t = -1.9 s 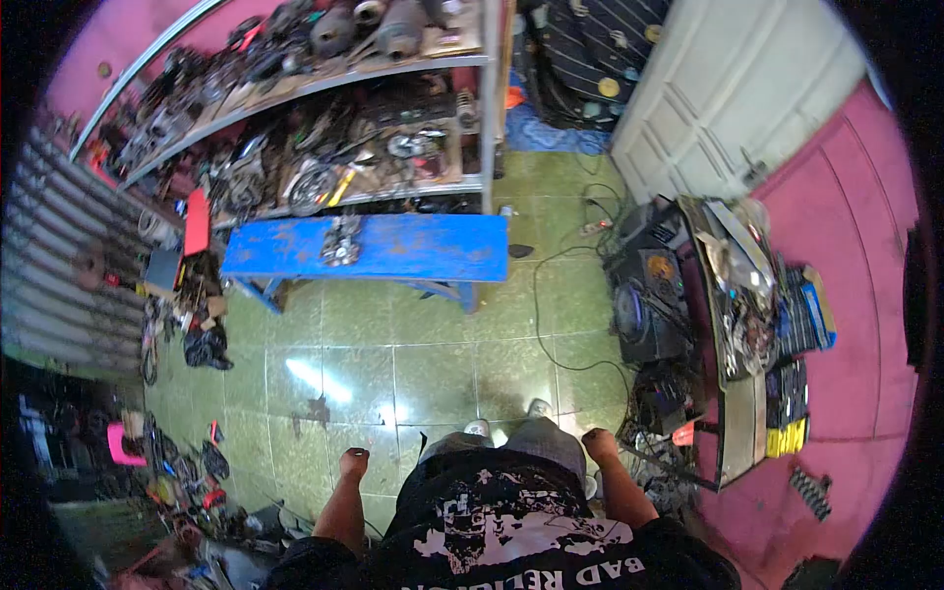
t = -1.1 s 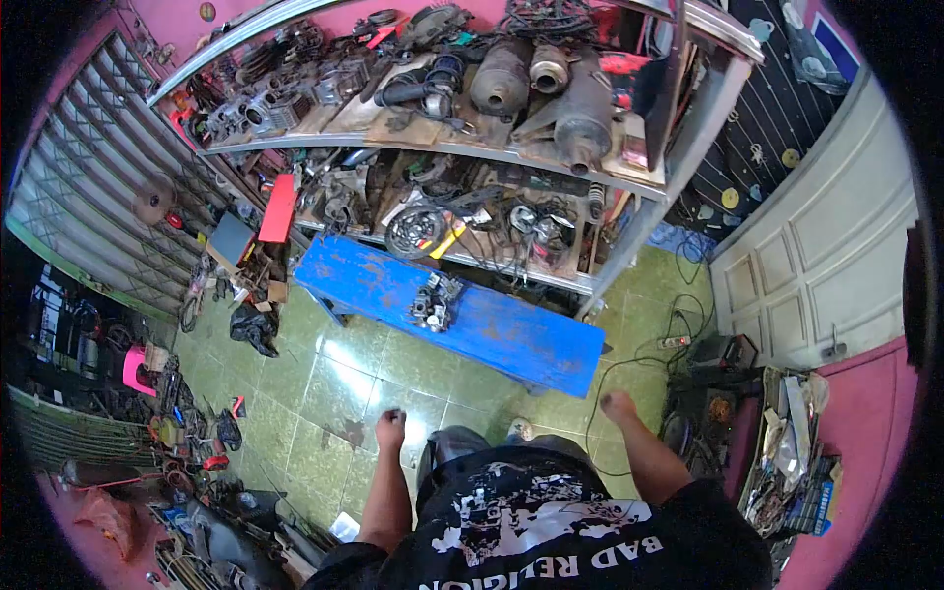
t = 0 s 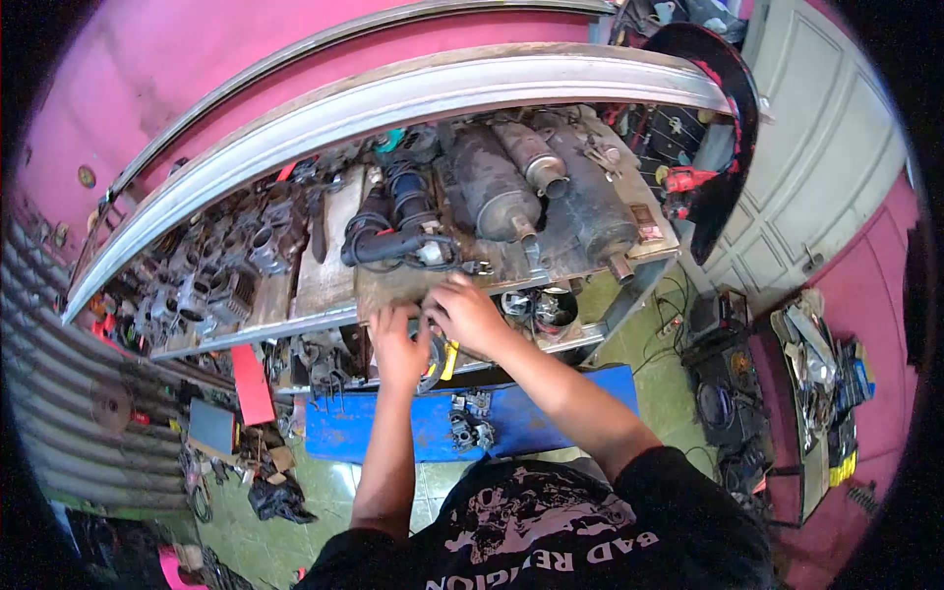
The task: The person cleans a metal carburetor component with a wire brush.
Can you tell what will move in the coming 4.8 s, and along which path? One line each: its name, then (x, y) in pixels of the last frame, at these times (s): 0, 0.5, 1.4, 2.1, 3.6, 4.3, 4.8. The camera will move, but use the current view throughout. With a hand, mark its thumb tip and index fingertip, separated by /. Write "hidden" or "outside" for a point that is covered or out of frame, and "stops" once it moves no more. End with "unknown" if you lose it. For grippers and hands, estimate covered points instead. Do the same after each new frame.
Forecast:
dark abrasive pad: (417, 326) (645, 422) (783, 530) (824, 496) (843, 434) hidden hidden
left hand: (424, 322)/(414, 315) (636, 411)/(635, 406) (772, 536)/(772, 529) (818, 491)/(825, 487) (842, 429)/(844, 421) (826, 458)/(829, 445) (706, 516)/(696, 509)
right hand: (432, 312)/(432, 308) (653, 429)/(660, 418) (783, 536)/(784, 529) (815, 506)/(830, 501) (846, 437)/(846, 437) (843, 438)/(852, 432) (756, 481)/(756, 466)

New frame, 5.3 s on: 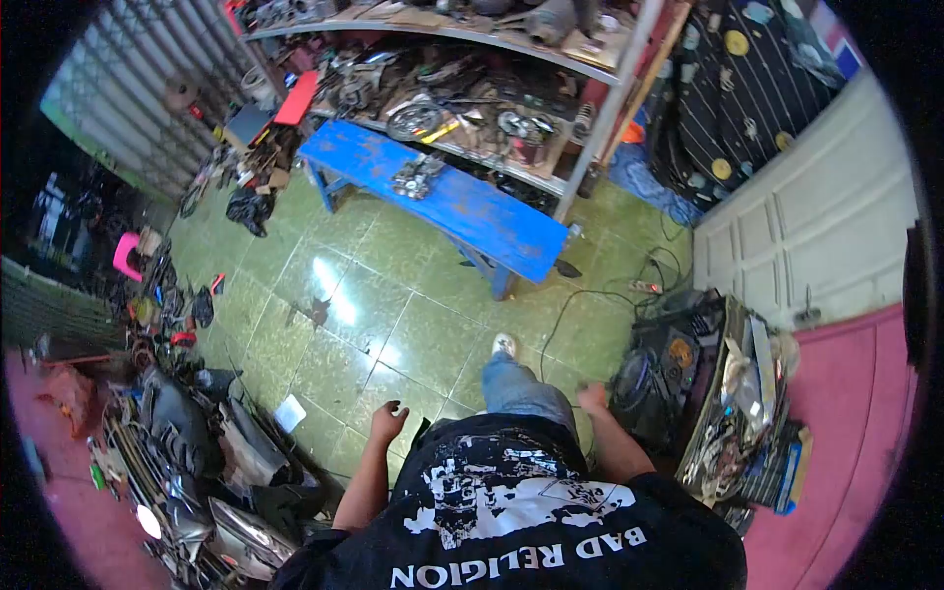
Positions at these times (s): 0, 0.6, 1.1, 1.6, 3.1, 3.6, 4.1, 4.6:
grimy gray carburetor body: (406, 180) (406, 180) (406, 180) (406, 180) (328, 87) (349, 8) (361, 7) (356, 3)
left hand: (409, 409)/(397, 402) (363, 313)/(360, 320) (340, 215)/(330, 215) (375, 191)/(373, 177) (326, 104)/(325, 89) (344, 17)/(340, 12) (352, 8)/(350, 14) (356, 11)/(343, 7)
right hand: (578, 387)/(578, 385) (539, 300)/(543, 299) (417, 202)/(436, 187) (392, 195)/(405, 174) (328, 100)/(337, 83) (343, 18)/(361, 3) outside outside

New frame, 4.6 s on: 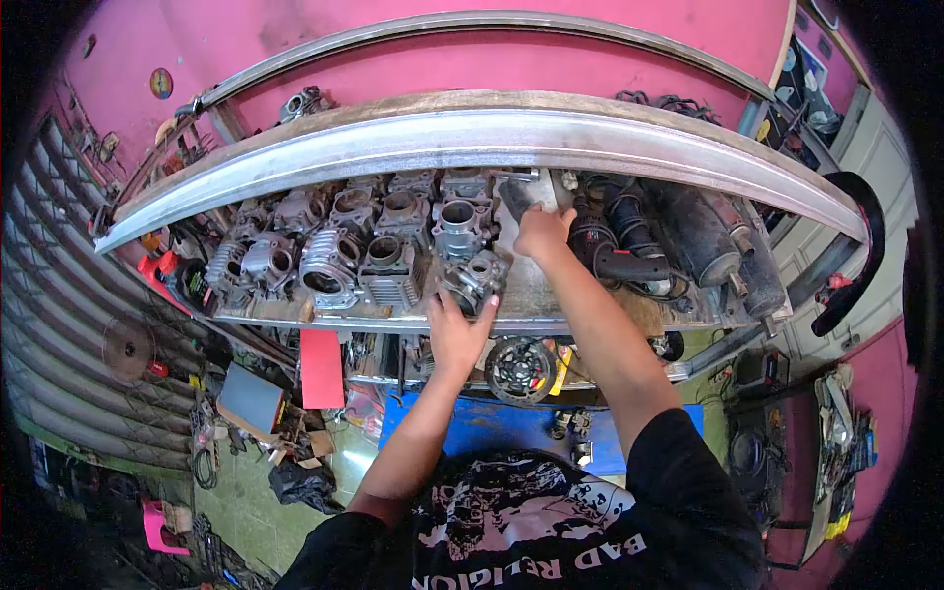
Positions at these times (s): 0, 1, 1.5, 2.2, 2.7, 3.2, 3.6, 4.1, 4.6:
wire brush: (518, 201) (541, 312) (491, 271) (489, 266) (507, 283) (525, 278) (538, 295) (524, 287) (511, 287)
left hand: (491, 302)/(434, 282) (482, 311)/(443, 280) (482, 311)/(443, 280) (486, 316)/(452, 280) (482, 313)/(448, 276) (477, 310)/(447, 275) (475, 310)/(446, 276) (474, 307)/(444, 272) (472, 298)/(448, 280)
right hand: (528, 242)/(537, 217) (539, 353)/(559, 330) (504, 337)/(507, 293) (497, 323)/(503, 280) (511, 337)/(517, 296) (541, 317)/(544, 280) (553, 338)/(554, 297) (524, 340)/(540, 306) (490, 340)/(520, 305)

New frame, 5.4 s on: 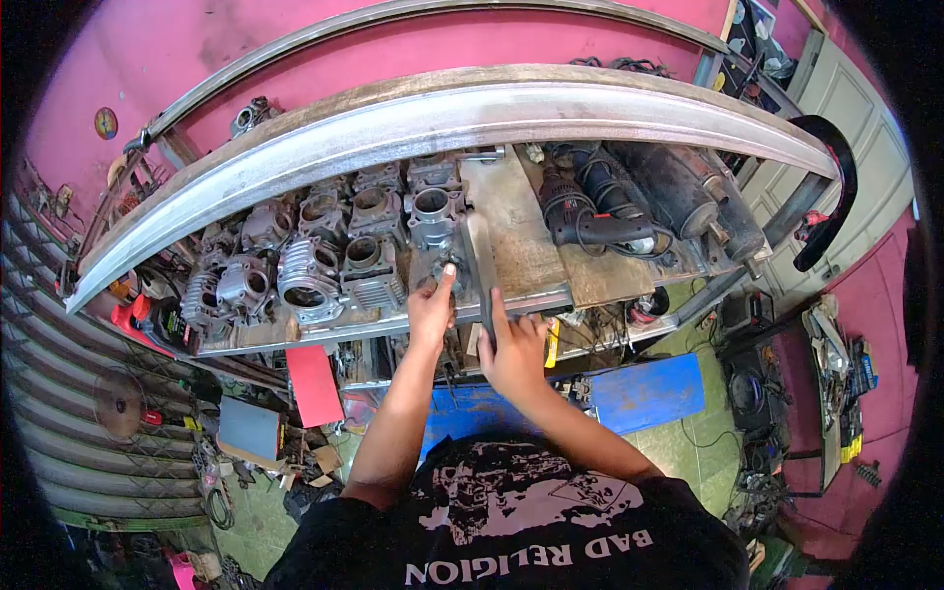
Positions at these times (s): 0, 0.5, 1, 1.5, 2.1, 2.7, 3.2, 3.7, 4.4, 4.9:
grimy gray carburetor body: (443, 265) (454, 260) (462, 260) (471, 258) (536, 259) (537, 260) (509, 254) (493, 261) (503, 257) (506, 256)
wire brush: (482, 268) (495, 305) (494, 308) (511, 317) (570, 246) (579, 251) (565, 280) (513, 245) (494, 260) (529, 228)
left hand: (447, 267)/(445, 300) (449, 269)/(449, 297) (452, 269)/(447, 300) (473, 269)/(457, 290) (551, 280)/(538, 243) (542, 290)/(538, 253) (504, 287)/(505, 249) (505, 285)/(475, 248) (499, 289)/(467, 246) (515, 288)/(478, 251)
right hand: (481, 332)/(500, 286) (492, 362)/(514, 321) (477, 350)/(503, 320) (512, 358)/(528, 327) (562, 314)/(580, 262) (556, 321)/(583, 277) (555, 349)/(571, 304) (538, 296)/(523, 256) (511, 315)/(512, 275) (559, 254)/(557, 226)

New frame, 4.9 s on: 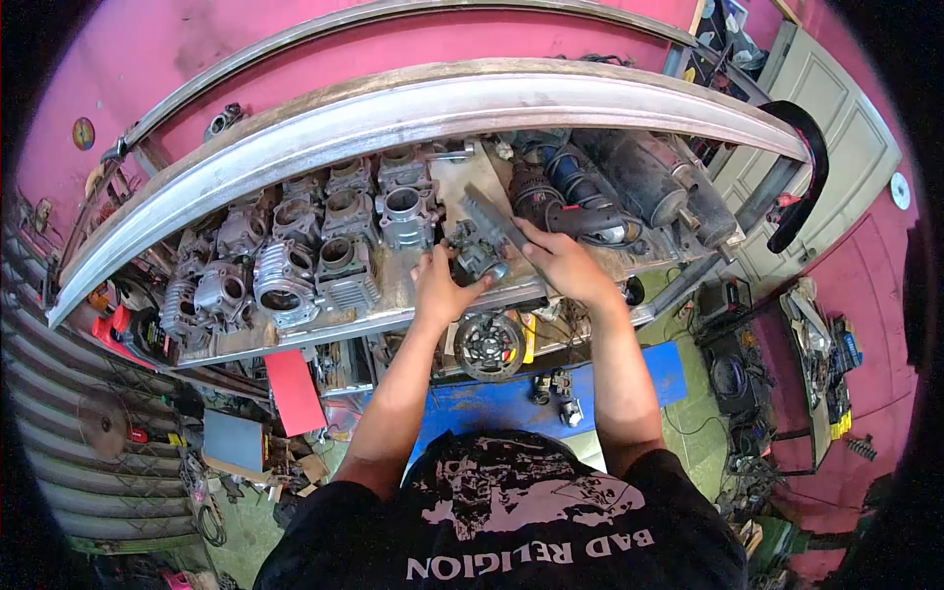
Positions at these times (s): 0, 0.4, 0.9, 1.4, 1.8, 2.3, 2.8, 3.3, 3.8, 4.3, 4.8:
grimy gray carburetor body: (478, 251) (481, 251) (477, 252) (476, 248) (466, 247) (437, 265) (407, 270) stops
wire brush: (499, 221) (500, 216) (520, 229) (495, 221) (498, 238) stops
left hand: (488, 282)/(450, 248) (480, 280)/(454, 252) (479, 274)/(452, 250) (474, 272)/(452, 256) (464, 273)/(446, 262) (448, 282)/(432, 285) (409, 292)/(397, 301) (402, 287)/(390, 299) (402, 290)/(388, 302) (435, 354)/(423, 359) (510, 436)/(499, 436)
right hand: (530, 245)/(526, 218) (526, 236)/(522, 215) (534, 274)/(536, 240) (524, 260)/(516, 227) (488, 280)/(493, 252) (461, 283)/(472, 278) (426, 295)/(435, 293) (424, 291)/(435, 290) (424, 291)/(435, 290) (456, 394)/(463, 381) (547, 452)/(556, 439)

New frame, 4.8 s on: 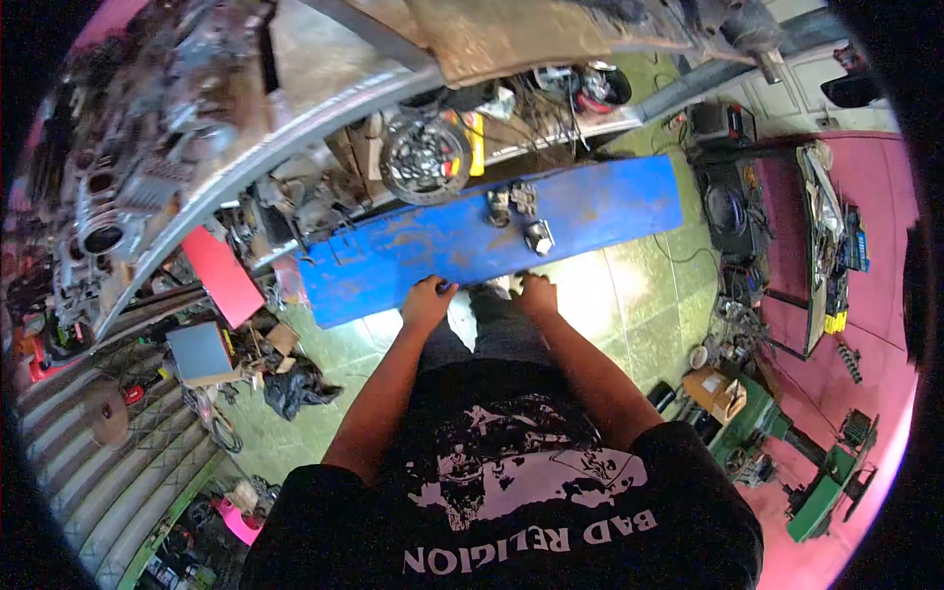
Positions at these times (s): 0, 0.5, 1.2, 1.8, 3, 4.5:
wire brush: (361, 29) (361, 29) (361, 29) (361, 29) (361, 29) (396, 11)
shiny silver carburetor body: (538, 237) (539, 234) (527, 254) (309, 255) (260, 46) (286, 49)
left hand: (455, 283)/(442, 283) (537, 244)/(527, 244) (509, 279)/(500, 261) (323, 287)/(295, 239) (222, 72)/(263, 107) (277, 60)/(285, 111)
right hand: (510, 294)/(520, 276) (536, 249)/(550, 231) (525, 277)/(526, 255) (354, 286)/(357, 223) (300, 25)/outside (444, 67)/(449, 1)

